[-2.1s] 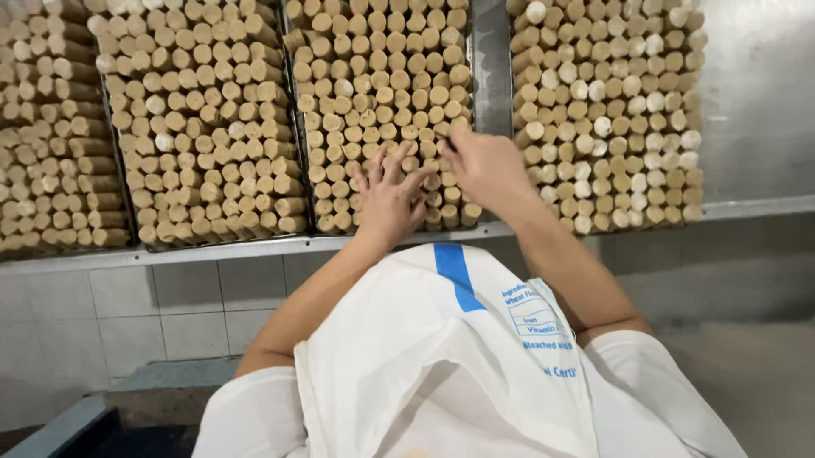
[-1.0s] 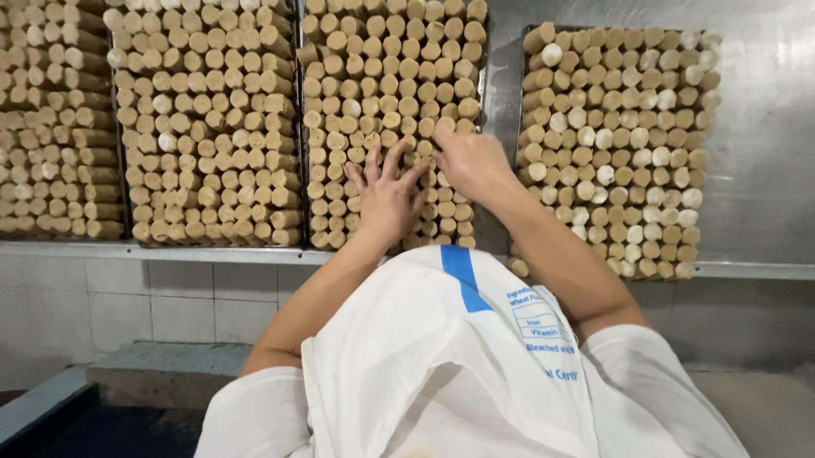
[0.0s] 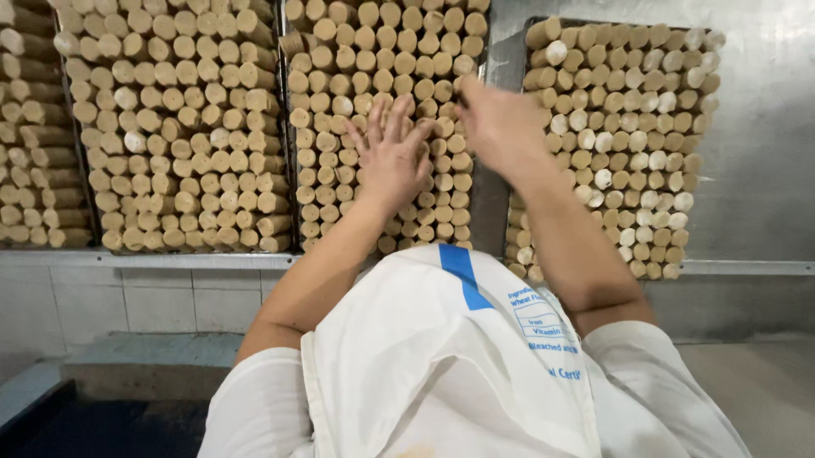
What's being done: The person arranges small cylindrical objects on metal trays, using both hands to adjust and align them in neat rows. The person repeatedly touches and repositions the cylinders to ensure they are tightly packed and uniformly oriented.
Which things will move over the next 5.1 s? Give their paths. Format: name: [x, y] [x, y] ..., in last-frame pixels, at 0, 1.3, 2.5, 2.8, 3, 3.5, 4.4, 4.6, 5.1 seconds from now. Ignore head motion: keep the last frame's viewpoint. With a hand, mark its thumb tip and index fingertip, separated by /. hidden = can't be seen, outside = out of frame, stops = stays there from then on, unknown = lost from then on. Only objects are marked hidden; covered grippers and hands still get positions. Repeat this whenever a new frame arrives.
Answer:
small thin dark metal tool: [462, 100] hidden [447, 200] [462, 196] [449, 208] [475, 212] [472, 175] [495, 159] [478, 142]
left hand: [425, 154]/[432, 128] [431, 213]/[441, 192] [428, 235]/[443, 220] [425, 234]/[440, 221] [419, 243]/[436, 231] [433, 244]/[452, 232] [451, 225]/[464, 199] [457, 219]/[468, 196] [456, 199]/[465, 169]
right hand: [454, 115]/[468, 106] [456, 182]/[466, 173] [450, 205]/[462, 197] [466, 211]/[475, 202] [447, 215]/[454, 201] [477, 218]/[486, 211] [481, 187]/[492, 176] [482, 168]/[494, 163] [477, 148]/[489, 143]

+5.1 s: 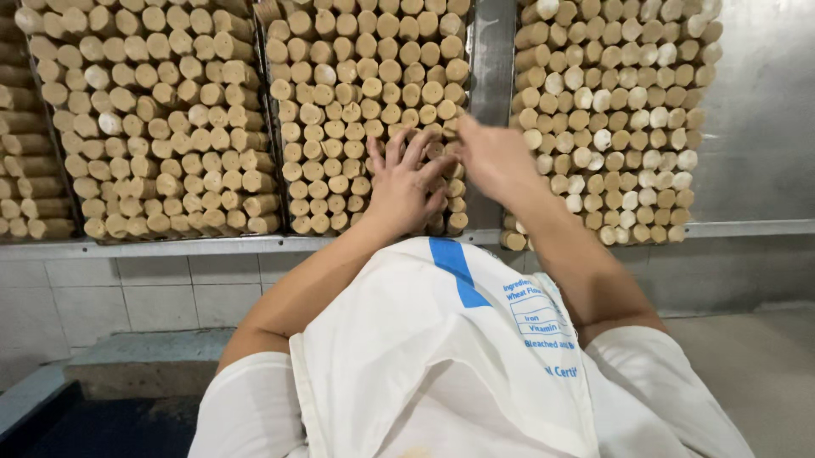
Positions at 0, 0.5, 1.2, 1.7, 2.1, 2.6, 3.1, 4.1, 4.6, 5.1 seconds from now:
small thin dark metal tool: [462, 135] [444, 118] [440, 73] [431, 83] [570, 178] [480, 209] [394, 191] [387, 150] [369, 54] [343, 12]
left hand: [442, 194]/[450, 162] [426, 166]/[437, 129] [422, 146]/[433, 114] [420, 143]/[434, 112] [440, 179]/[452, 147] [273, 48]/[260, 17] [297, 4]/outside outside [327, 56]/[323, 50] [335, 58]/[337, 46]
right hand: [460, 141]/[473, 135] [446, 118]/[455, 103] [440, 84]/[455, 70] [432, 94]/[444, 84] [554, 169]/[561, 162] [468, 213]/[474, 201] [387, 196]/[393, 184] [370, 154]/[379, 145] [358, 53]/[375, 50] [341, 19]/[358, 11]

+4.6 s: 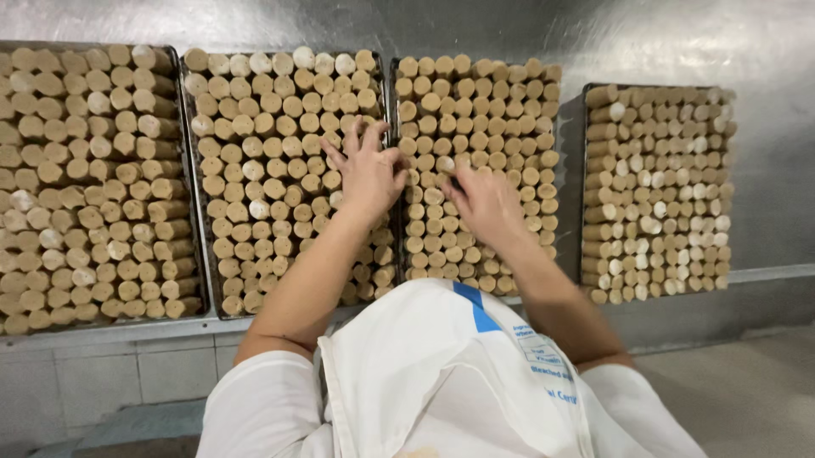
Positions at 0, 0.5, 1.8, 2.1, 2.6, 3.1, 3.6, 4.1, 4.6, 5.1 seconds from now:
small thin dark metal tool: [455, 183] [426, 147] [434, 99] [433, 81] [430, 52] [447, 52] [441, 61] [438, 93] [445, 100] [455, 134]
left hand: [401, 175]/[399, 170] [408, 176]/[411, 167] [416, 144]/[422, 124] [410, 115]/[410, 94] [411, 93]/[412, 79] [427, 97]/[433, 71] [424, 108]/[425, 103] [419, 115]/[419, 107] [424, 139]/[428, 129] [425, 177]/[431, 164]
right hand: [447, 184]/[458, 180] [424, 152]/[438, 147] [428, 101]/[442, 96] [428, 75]/[443, 75] [434, 52]/[444, 48] [453, 50]/[466, 48] [440, 72]/[453, 70] [439, 87]/[450, 85] [438, 107]/[450, 103] [443, 137]/[458, 135]

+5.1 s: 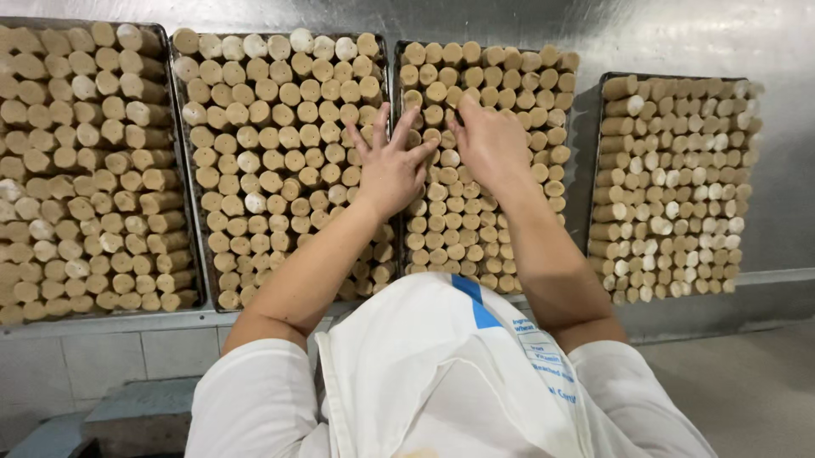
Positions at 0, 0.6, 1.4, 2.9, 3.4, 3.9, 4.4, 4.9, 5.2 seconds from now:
small thin dark metal tool: [458, 118] [450, 128] [433, 167] [453, 104] [459, 85] [471, 53] [456, 38] [473, 42] [490, 58]
left hand: [427, 163]/[433, 150] [420, 169]/[427, 153] [419, 202]/[425, 186] [432, 157]/[435, 135] [437, 127]/[443, 95] [444, 100]/[450, 75] [439, 84]/[444, 61] [448, 82]/[460, 56] [448, 107]/[456, 80]
right hand: [446, 122]/[462, 120] [449, 134]/[465, 133] [432, 169]/[443, 162] [460, 104]/[473, 98] [454, 86]/[466, 78] [473, 64]/[476, 73] [463, 40]/[471, 48] [475, 43]/[486, 37] [485, 67]/[494, 63]

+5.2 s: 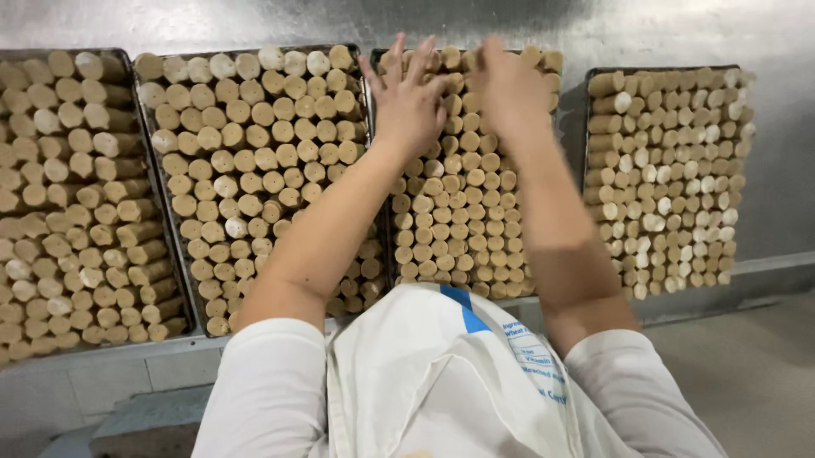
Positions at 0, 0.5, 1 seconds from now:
small thin dark metal tool: [480, 60] [454, 96] [466, 123]
left hand: [439, 114]/[445, 84] [437, 130]/[444, 106] [437, 162]/[446, 132]
right hand: [475, 70]/[485, 65] [461, 92]/[474, 83] [463, 124]/[471, 120]

